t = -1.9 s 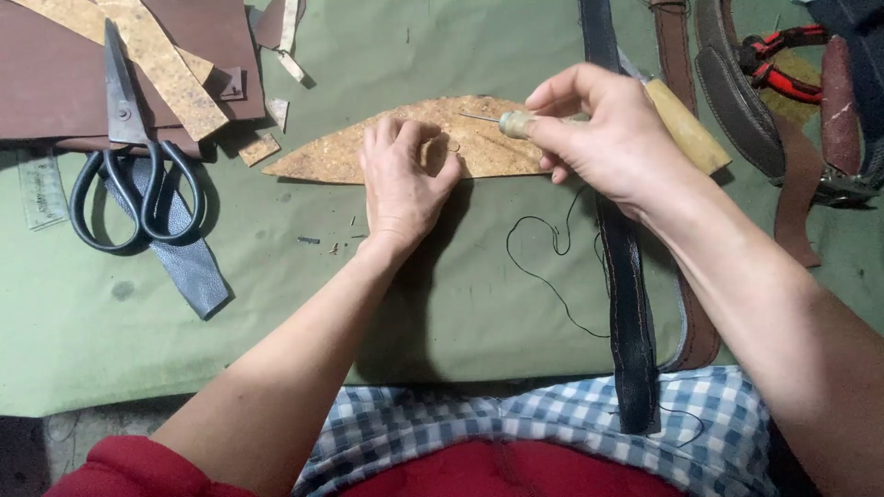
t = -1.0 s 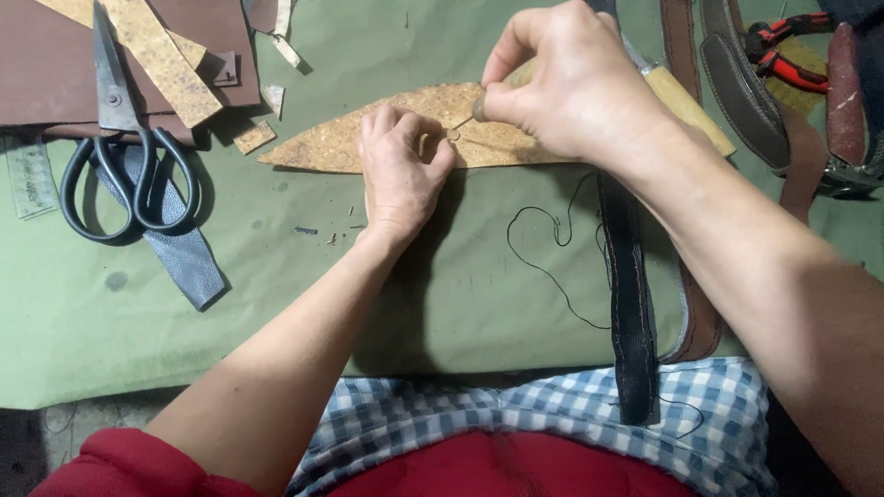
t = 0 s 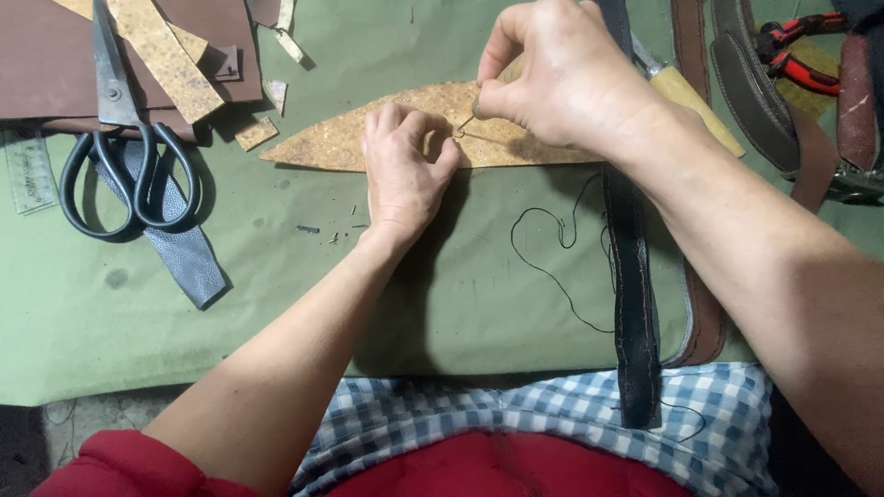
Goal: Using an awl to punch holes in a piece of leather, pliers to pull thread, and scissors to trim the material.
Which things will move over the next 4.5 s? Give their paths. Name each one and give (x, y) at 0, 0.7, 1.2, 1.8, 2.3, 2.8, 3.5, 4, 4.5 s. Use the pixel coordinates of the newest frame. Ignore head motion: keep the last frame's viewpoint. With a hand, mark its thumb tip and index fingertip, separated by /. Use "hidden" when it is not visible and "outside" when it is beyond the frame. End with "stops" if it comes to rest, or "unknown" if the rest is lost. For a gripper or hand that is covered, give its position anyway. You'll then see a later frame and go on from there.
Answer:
wooden-handled awl: (479, 105) (477, 106) (472, 102) (452, 89) (455, 79) (481, 60) (477, 72) (464, 62) (473, 48)
red-handled pliers: (793, 50) (793, 50) (793, 50) (793, 50) (793, 50) (769, 50) (759, 51) (763, 38) outside
left hand: (447, 145)/(449, 134) (448, 143)/(456, 136) (433, 128)/(431, 113) (475, 95)/(391, 8) (496, 79)/(466, 40) (483, 84)/(472, 92) (493, 83)/(477, 96) (478, 79)/(463, 100) (486, 66)/(481, 75)
right hand: (485, 101)/(491, 87) (479, 106)/(488, 89) (471, 110)/(472, 88) (397, 16)/outside (456, 14)/(458, 8) outside (764, 57)/(772, 50) unknown

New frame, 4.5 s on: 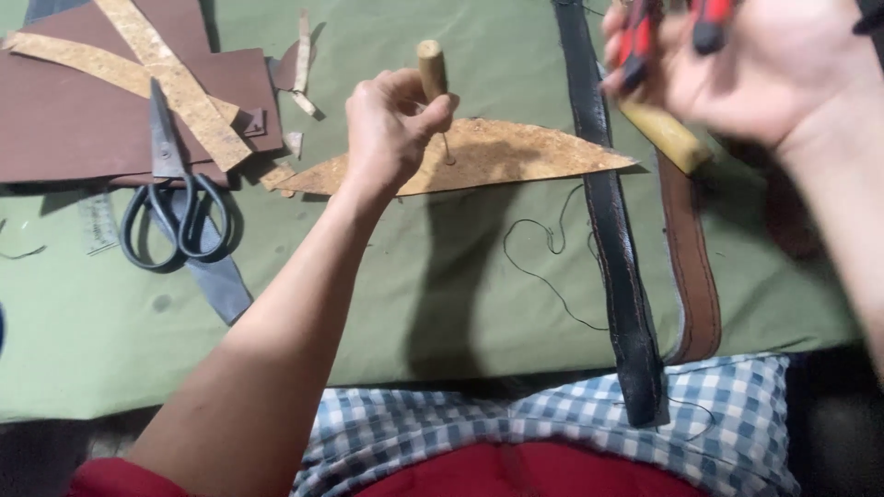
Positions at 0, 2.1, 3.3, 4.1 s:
red-handled pliers: (670, 21) outside (473, 74) (522, 43)
left hand: (449, 105)/(446, 111) (453, 113)/(438, 124) (448, 117)/(427, 132) (448, 109)/(434, 118)
right hand: outside outside (502, 137)/(495, 43) outside

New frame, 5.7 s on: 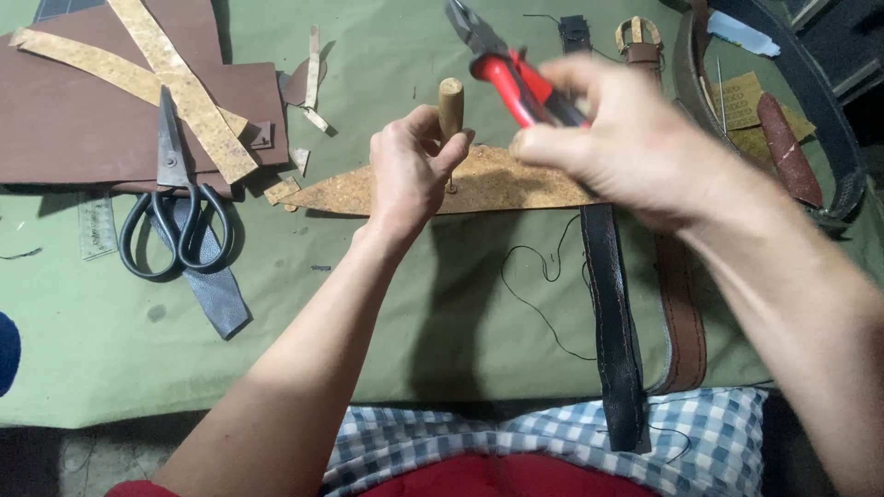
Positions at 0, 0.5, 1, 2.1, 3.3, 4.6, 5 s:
wooden-handled awl: (452, 121) (455, 125) (457, 125) (455, 131) (455, 136) (460, 131) (480, 189)
red-handled pliers: (511, 77) (523, 35) hidden (589, 13) hidden (539, 191) (539, 191)
left hand: (467, 135)/(449, 149) (469, 138)/(448, 156) (470, 138)/(445, 155) (468, 143)/(441, 164) (464, 147)/(440, 169) (477, 165)/(464, 154) (451, 216)/(439, 202)
right hand: (518, 142)/(516, 103) (532, 86)/(531, 45) unknown

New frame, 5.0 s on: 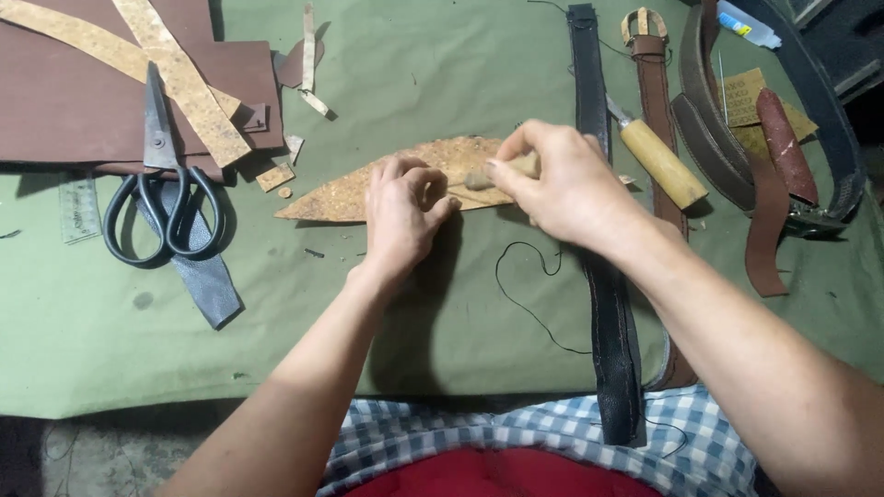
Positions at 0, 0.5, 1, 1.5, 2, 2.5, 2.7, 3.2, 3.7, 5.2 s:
wooden-handled awl: (489, 177) (505, 194) (478, 226) (476, 222) (467, 217) (467, 216) (465, 216) (459, 216) (461, 218) (474, 185)
left hand: (454, 204)/(442, 190) (441, 179)/(440, 163) (441, 181)/(440, 172) (437, 185)/(442, 177) (433, 183)/(438, 177) (429, 187)/(439, 174) (429, 190)/(439, 176) (431, 191)/(441, 179) (430, 191)/(441, 179) (432, 199)/(435, 197)
right hand: (495, 169)/(501, 164) (532, 186)/(522, 199) (483, 247)/(479, 232) (489, 216)/(464, 236) (468, 221)/(460, 234) (478, 212)/(453, 228) (470, 221)/(460, 231) (467, 222)/(453, 234) (468, 216)/(448, 228) (463, 197)/(461, 172)

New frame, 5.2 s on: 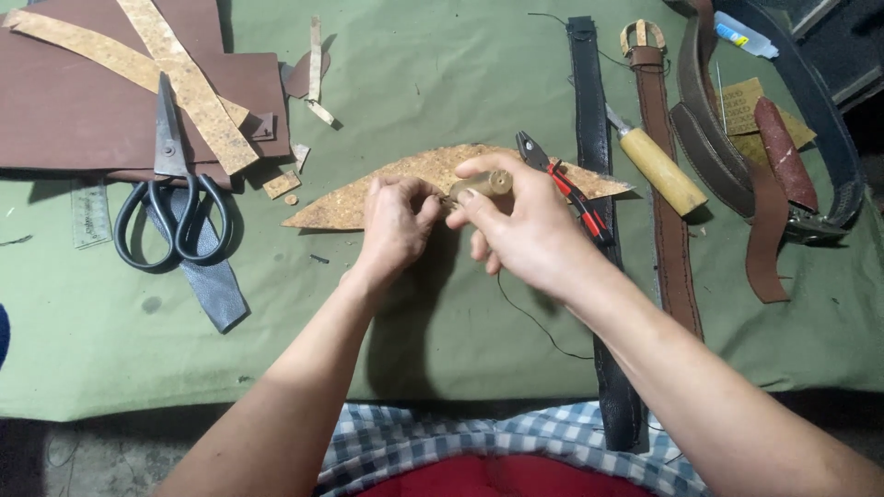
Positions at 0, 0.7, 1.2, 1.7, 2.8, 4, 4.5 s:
wooden-handled awl: (474, 186) (474, 161) (470, 140) (463, 128) (473, 146) (459, 132) (459, 126)
left hand: (433, 202)/(436, 200) (453, 208)/(452, 201) (432, 202)/(441, 179) (456, 160)/(445, 84) (434, 187)/(435, 183) (482, 128)/(472, 118) (481, 106)/(470, 113)
right hand: (464, 197)/(462, 174) (465, 158)/(469, 171) (457, 143)/(464, 158) (459, 138)/(472, 160) (460, 149)/(460, 153) (460, 156)/(459, 143) (546, 226)/(579, 183)

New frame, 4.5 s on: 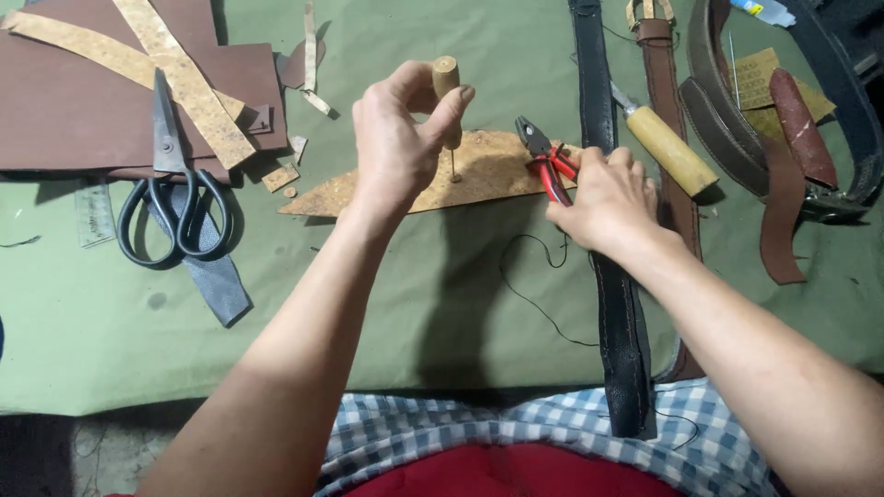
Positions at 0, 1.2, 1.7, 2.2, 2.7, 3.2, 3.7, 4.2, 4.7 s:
wooden-handled awl: (449, 108) (463, 106) (450, 107) (451, 110) (445, 107) (427, 110) (394, 119) (382, 110) (368, 136)
red-handled pliers: (550, 163) (535, 13) (563, 9) (591, 4) (593, 44) (594, 66) (544, 185) (552, 193) (552, 193)
leaf-shaped tan leather piece: (461, 170) (461, 170) (461, 170) (461, 170) (461, 170) (461, 170) (424, 170) stops
small round leather disc: (454, 179) (454, 179) (454, 179) (454, 179) (454, 179) (454, 179) (418, 176) (422, 114) (426, 57)
left hand: (470, 85)/(460, 93) (484, 100)/(469, 112) (470, 102)/(459, 113) (470, 102)/(459, 114) (467, 105)/(455, 110) (444, 89)/(438, 108) (408, 97)/(409, 104) (394, 71)/(384, 109) (331, 139)/(359, 155)
right hand: (546, 209)/(580, 163) (531, 49)/(532, 28) outside (532, 32)/outside (538, 5)/(562, 5) (570, 126)/(588, 87) (528, 216)/(563, 169) (418, 235)/(436, 175) (409, 164)/(427, 135)

